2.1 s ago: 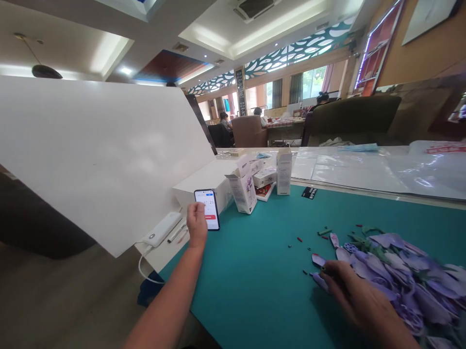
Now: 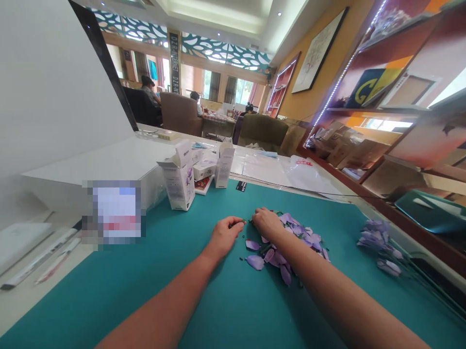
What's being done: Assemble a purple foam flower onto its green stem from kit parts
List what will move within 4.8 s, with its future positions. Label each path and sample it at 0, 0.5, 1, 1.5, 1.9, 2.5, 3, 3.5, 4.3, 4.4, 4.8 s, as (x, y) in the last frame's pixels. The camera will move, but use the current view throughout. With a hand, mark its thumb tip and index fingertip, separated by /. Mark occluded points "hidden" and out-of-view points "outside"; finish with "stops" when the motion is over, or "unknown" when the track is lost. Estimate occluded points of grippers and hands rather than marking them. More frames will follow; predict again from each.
green plastic flower stem: (242, 223) (248, 226) (263, 242) (264, 244) (263, 244) (264, 243) (264, 242) (264, 243) (246, 224) stops
left hand: (243, 224)/(245, 224) (248, 230)/(250, 228) (263, 244)/(264, 246) (264, 246)/(266, 247) (262, 246)/(265, 248) (262, 247)/(265, 248) (261, 246)/(264, 249) (260, 245)/(264, 251) (246, 227)/(246, 227) stops
right hand: (256, 221)/(255, 225) (262, 233)/(262, 235) (270, 241)/(270, 241) (270, 239)/(270, 243) (269, 239)/(269, 244) (269, 238)/(268, 243) (269, 237)/(268, 244) (268, 239)/(268, 245) (257, 220)/(252, 224) (255, 220)/(251, 224) (256, 217)/(252, 217)

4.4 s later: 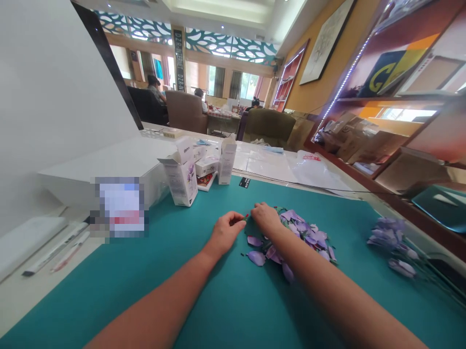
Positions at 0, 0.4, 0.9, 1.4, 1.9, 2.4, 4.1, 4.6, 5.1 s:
green plastic flower stem: (245, 219) (246, 220) (258, 231) (260, 236) (261, 236) (262, 237) (239, 209) (241, 211) (253, 226)
short green stem segment: (250, 213) (256, 211) (270, 227) (269, 231) (267, 232) (267, 234) hidden hidden hidden
left hand: (245, 223)/(245, 223) (247, 225)/(247, 225) (259, 236)/(257, 235) (259, 240)/(260, 240) (260, 241)/(261, 243) (261, 241)/(261, 247) (238, 214)/(243, 219) (240, 215)/(243, 223) (253, 231)/(257, 232)
right hand: (257, 216)/(252, 220) (257, 213)/(254, 214) (274, 226)/(274, 224) (276, 226)/(275, 225) (275, 227)/(280, 224) (274, 227)/(279, 226) (254, 234)/(252, 236) (253, 234)/(249, 237) (266, 220)/(266, 219)

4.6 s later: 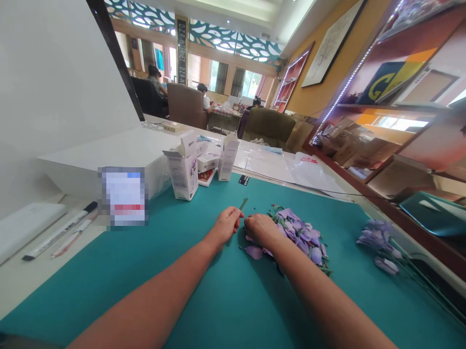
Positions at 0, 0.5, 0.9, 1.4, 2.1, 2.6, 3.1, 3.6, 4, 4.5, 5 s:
green plastic flower stem: (242, 207) (253, 221) (259, 225) (257, 226) (256, 227) (256, 227) (250, 221) (252, 223) (253, 224) (254, 225) (249, 220)
left hand: (240, 210)/(243, 218) (252, 226)/(256, 227) (259, 228)/(259, 236) (259, 229)/(258, 239) (258, 230)/(257, 241) (257, 229)/(255, 242) (252, 222)/(253, 232) (255, 226)/(255, 235) (256, 225)/(257, 234) (258, 228)/(259, 233) (258, 220)/(257, 230)
right hand: (251, 229)/(247, 232) (266, 216)/(265, 215) (266, 220)/(266, 221) (263, 224)/(262, 226) (262, 226)/(260, 228) (259, 226)/(258, 228) (267, 234)/(264, 240) (268, 239)/(263, 241) (265, 226)/(266, 221) (270, 220)/(269, 216) (267, 223)/(265, 222)

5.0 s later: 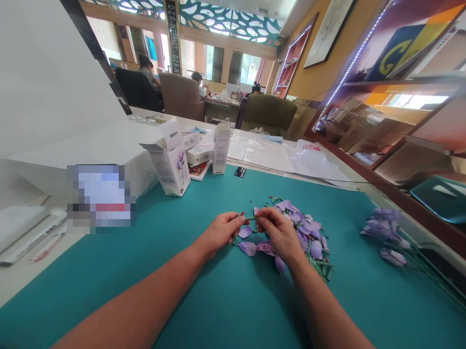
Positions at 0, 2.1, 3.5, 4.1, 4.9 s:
green plastic flower stem: (240, 216) (249, 225) (248, 228) hidden hidden
left hand: (248, 216)/(249, 226) (249, 230)/(252, 234) (251, 231)/(249, 240) (255, 245)/(254, 238) (256, 245)/(254, 239)

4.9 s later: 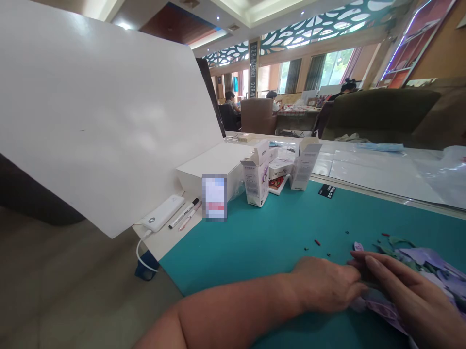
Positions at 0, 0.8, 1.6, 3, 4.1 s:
green plastic flower stem: hidden hidden (369, 274) (328, 227) (373, 269)
left hand: (371, 294)/(363, 284) (367, 301)/(368, 299) (373, 280)/(374, 295) (332, 231)/(339, 232) (378, 274)/(385, 279)
right hand: (364, 263)/(353, 260) (351, 263)/(342, 269) (419, 248)/(393, 248) (339, 241)/(335, 242) (388, 265)/(384, 268)

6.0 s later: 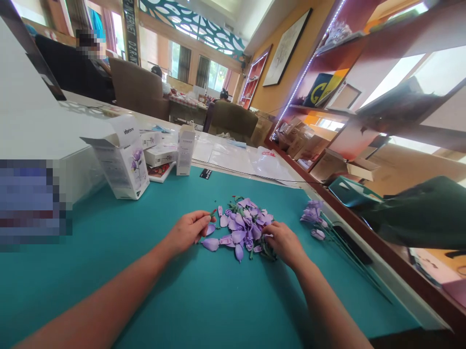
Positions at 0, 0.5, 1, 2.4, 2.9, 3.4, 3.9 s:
green plastic flower stem: (210, 216) (210, 219) (212, 218) (212, 224) (212, 225) (214, 231) (215, 233)
curved green stem segment: hidden (263, 230) (225, 209) (221, 219) (219, 222) hidden hidden
left hand: (214, 217)/(216, 223) (215, 219)/(216, 225) (214, 221)/(218, 222) (213, 225)/(216, 232) (213, 226)/(216, 233) (216, 231)/(212, 242) (215, 233)/(215, 238)
right hand: (268, 236)/(262, 235) (264, 231)/(261, 232) (228, 206)/(230, 204) (224, 211)/(232, 218) (221, 213)/(230, 220) (217, 215)/(216, 218) (217, 212)/(209, 223)

